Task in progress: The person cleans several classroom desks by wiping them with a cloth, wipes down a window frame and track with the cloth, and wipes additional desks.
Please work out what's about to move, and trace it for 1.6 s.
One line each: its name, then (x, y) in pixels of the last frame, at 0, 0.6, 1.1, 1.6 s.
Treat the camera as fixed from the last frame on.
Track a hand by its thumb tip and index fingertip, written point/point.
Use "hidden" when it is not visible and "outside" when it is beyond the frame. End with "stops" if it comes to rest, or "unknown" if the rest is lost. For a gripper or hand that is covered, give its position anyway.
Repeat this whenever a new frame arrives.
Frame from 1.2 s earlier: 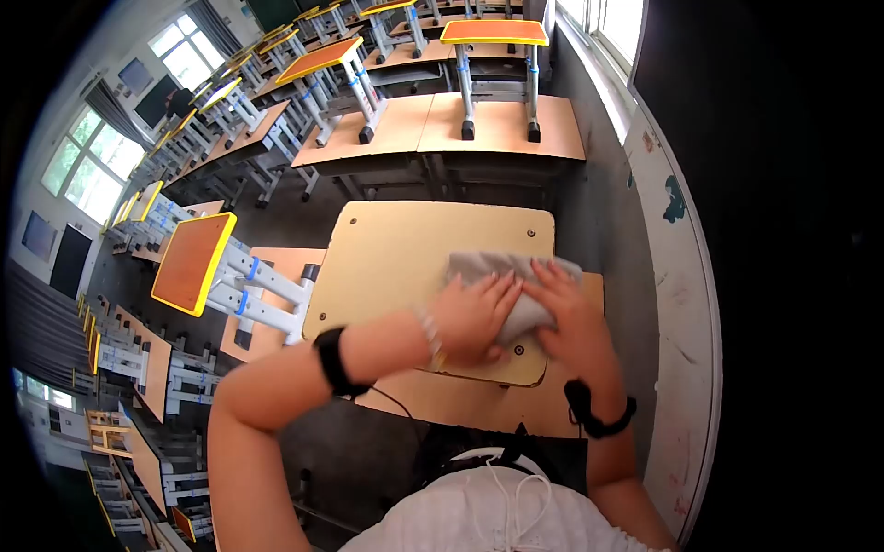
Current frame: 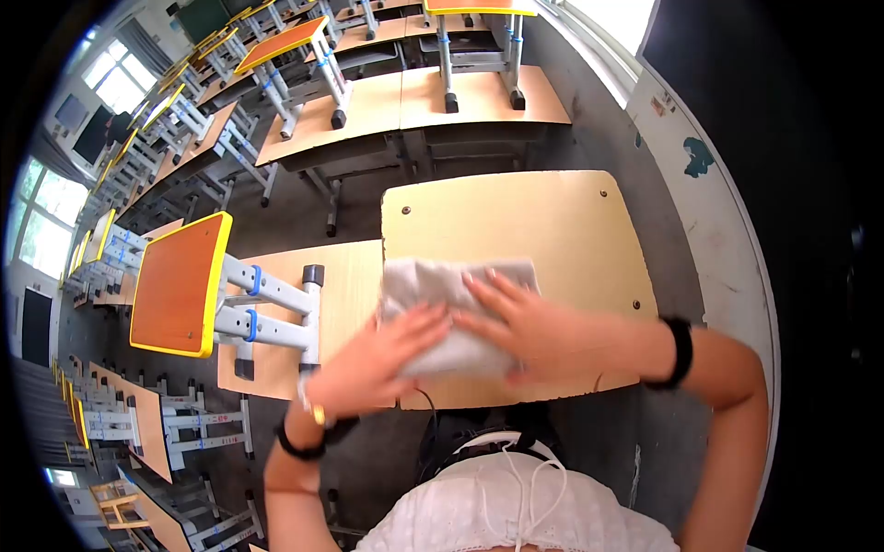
gray cleaning cloth: (456, 315) (558, 266) (432, 356) (383, 300)
left hand: (417, 384)/(449, 323) (593, 314)/(572, 252) (397, 366)/(395, 338) (363, 327)/(348, 303)
right hand: (504, 389)/(459, 312) (600, 289)/(578, 234) (573, 341)/(599, 269) (630, 288)/(650, 262)

